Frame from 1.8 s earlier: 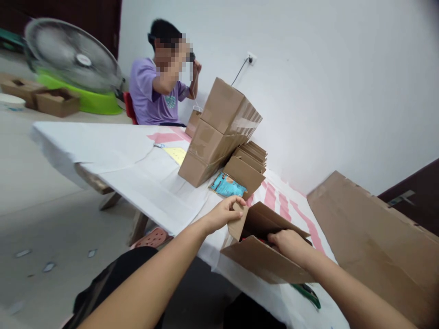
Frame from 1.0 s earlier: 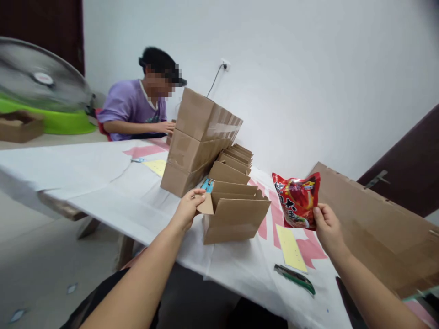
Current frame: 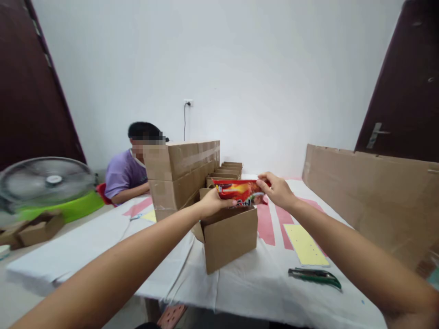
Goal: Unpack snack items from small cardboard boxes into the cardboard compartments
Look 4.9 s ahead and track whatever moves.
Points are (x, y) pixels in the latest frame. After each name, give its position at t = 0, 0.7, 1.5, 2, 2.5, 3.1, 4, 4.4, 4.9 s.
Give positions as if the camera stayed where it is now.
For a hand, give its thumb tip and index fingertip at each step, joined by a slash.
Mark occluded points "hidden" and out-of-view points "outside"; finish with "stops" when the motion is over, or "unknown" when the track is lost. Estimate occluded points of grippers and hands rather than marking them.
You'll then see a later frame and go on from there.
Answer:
red snack packet: (238, 192) (253, 191) (219, 254) (219, 258) (223, 249) (216, 246) (216, 235) (216, 230) (216, 221)
small open cardboard box: (228, 233) (228, 233) (228, 233) (225, 223) (229, 218) (226, 217) (221, 213) (221, 208) (220, 202)
small open cardboard box: (218, 180) (218, 180) (218, 180) (218, 180) (218, 180) (218, 180) (225, 190) (225, 187) (225, 185)
left hand: (240, 203)/(238, 192) (252, 206)/(248, 190) (189, 270)/(200, 254) (206, 255)/(205, 256) (214, 242)/(209, 245) (206, 244)/(198, 233) (215, 243)/(220, 231) (215, 237)/(222, 225) (216, 228)/(223, 217)
right hand: (257, 182)/(257, 180) (262, 201)/(259, 195) (231, 266)/(232, 252) (230, 271)/(233, 257) (236, 264)/(238, 246) (233, 264)/(238, 247) (238, 258)/(239, 253) stops

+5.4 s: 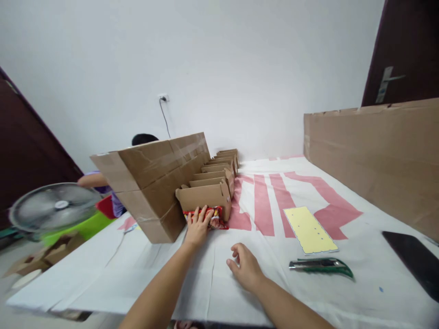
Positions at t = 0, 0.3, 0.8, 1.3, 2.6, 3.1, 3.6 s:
red snack packet: (206, 218) (205, 218) (200, 223) (199, 224) (200, 223) (201, 223) (205, 219)
left hand: (207, 225)/(213, 211) (207, 225)/(212, 211) (197, 228)/(207, 214) (203, 231)/(205, 216) (196, 235)/(200, 217) (195, 237)/(201, 218) (197, 228)/(208, 212)

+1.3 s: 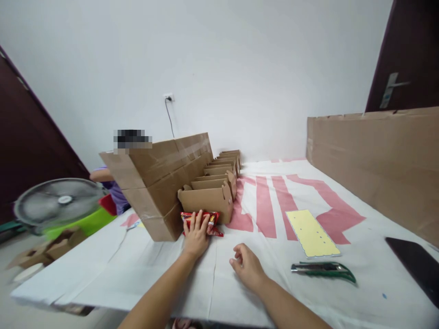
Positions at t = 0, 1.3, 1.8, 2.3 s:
left hand: (206, 231)/(208, 216) (198, 234)/(203, 216) (197, 236)/(204, 217) (199, 227)/(211, 212)

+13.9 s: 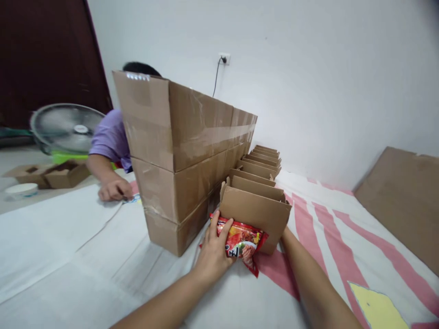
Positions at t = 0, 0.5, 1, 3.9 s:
red snack packet: (237, 241) (237, 242) (238, 247) (230, 248)
small open cardboard box: (255, 211) (253, 210) (240, 204) (243, 205)
left hand: (232, 252)/(231, 221) (240, 253)/(231, 220) (229, 234)/(222, 217) (228, 236)/(227, 221)

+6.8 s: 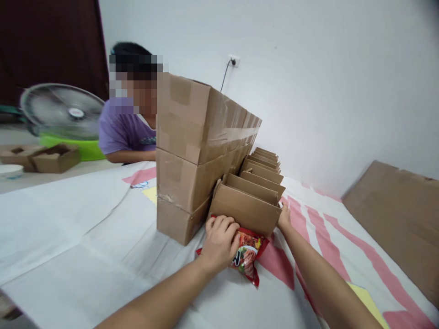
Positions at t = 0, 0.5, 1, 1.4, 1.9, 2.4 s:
left hand: (238, 233)/(240, 230) (238, 233)/(240, 228) (235, 231)/(237, 221) (229, 222)/(222, 206) (226, 219)/(216, 206) (222, 217)/(219, 212)

